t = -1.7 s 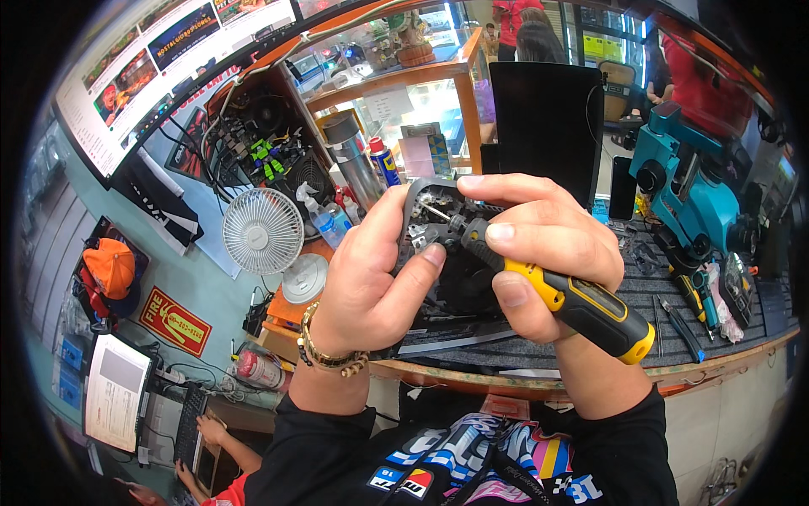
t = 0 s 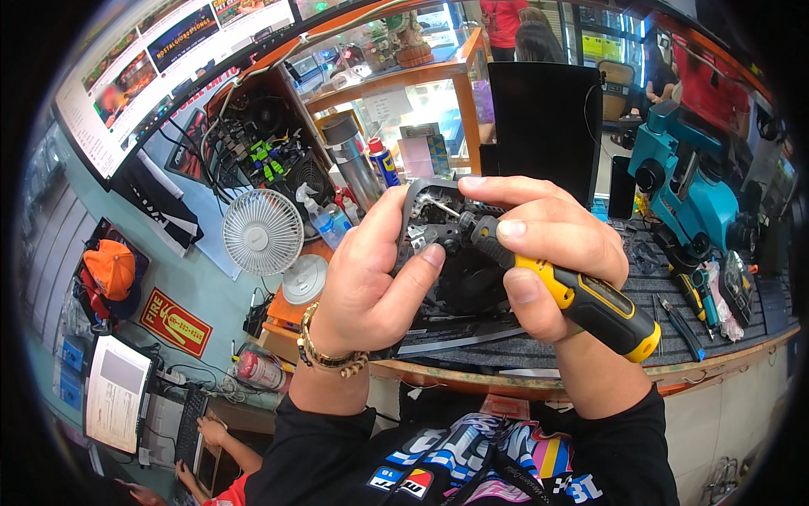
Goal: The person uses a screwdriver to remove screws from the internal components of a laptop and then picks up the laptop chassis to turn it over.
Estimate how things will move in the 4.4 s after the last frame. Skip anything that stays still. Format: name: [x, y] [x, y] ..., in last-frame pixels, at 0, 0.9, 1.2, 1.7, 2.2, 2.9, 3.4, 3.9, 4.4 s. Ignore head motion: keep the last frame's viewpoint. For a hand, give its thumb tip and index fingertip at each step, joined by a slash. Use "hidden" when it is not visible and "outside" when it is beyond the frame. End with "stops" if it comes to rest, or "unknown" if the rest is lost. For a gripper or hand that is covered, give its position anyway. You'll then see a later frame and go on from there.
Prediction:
open laptop chassis: [485, 283] [484, 284] [486, 284] [487, 284] [503, 271] [524, 241] [542, 246] [557, 243] [610, 254]
yellow and black electric screwdriver: [565, 288] [561, 293] [564, 290] [564, 290] [635, 279] [738, 379] [744, 375] [739, 345] [731, 365]
teal and black handheld air blower: [703, 291] [703, 291] [703, 291] [703, 291] [703, 291] [703, 291] [703, 291] [703, 291] [746, 315]
left hand: [435, 249]/[440, 192] [434, 250]/[439, 194] [434, 251]/[438, 194] [436, 248]/[441, 192] [441, 232]/[435, 169] [477, 174]/[454, 97] [485, 164]/[470, 79] [511, 158]/[498, 63] [604, 195]/[608, 88]
right hand: [497, 271]/[498, 232] [496, 279]/[494, 231] [502, 277]/[503, 231] [497, 270]/[498, 233] [623, 271]/[609, 219] [681, 310]/[682, 311] [725, 333]/[714, 330] [683, 316]/[694, 307] [697, 288]/[710, 286]

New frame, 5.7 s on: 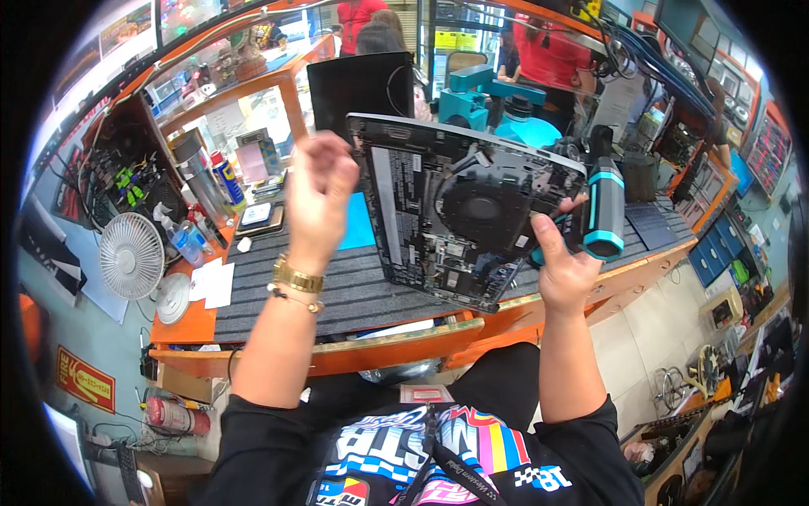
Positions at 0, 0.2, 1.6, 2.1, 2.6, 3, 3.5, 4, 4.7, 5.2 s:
open laptop chassis: [455, 213] [467, 209] [472, 263] [467, 261] [452, 260] [452, 261] [443, 262] [437, 262] [413, 278] [416, 275]
teal and black handheld air blower: [599, 215] [603, 212] [599, 359] [593, 353] [589, 341] [586, 333] [577, 326] [604, 300] [592, 227] [591, 236]
left hand: [358, 164]/[336, 136] [419, 205]/[412, 194] [512, 229]/[482, 189] [504, 229]/[472, 192] [475, 223]/[449, 193] [470, 223]/[447, 198] [467, 226]/[436, 200] [448, 223]/[416, 206] [426, 235]/[397, 228] [443, 233]/[414, 220]
right hand: [533, 222]/[569, 200] [544, 215]/[578, 193] [609, 390]/[587, 358] [603, 381]/[580, 352] [601, 365]/[570, 341] [598, 357]/[562, 336] [589, 347]/[556, 329] [598, 324]/[589, 301] [591, 239]/[604, 226] [554, 273]/[556, 263]

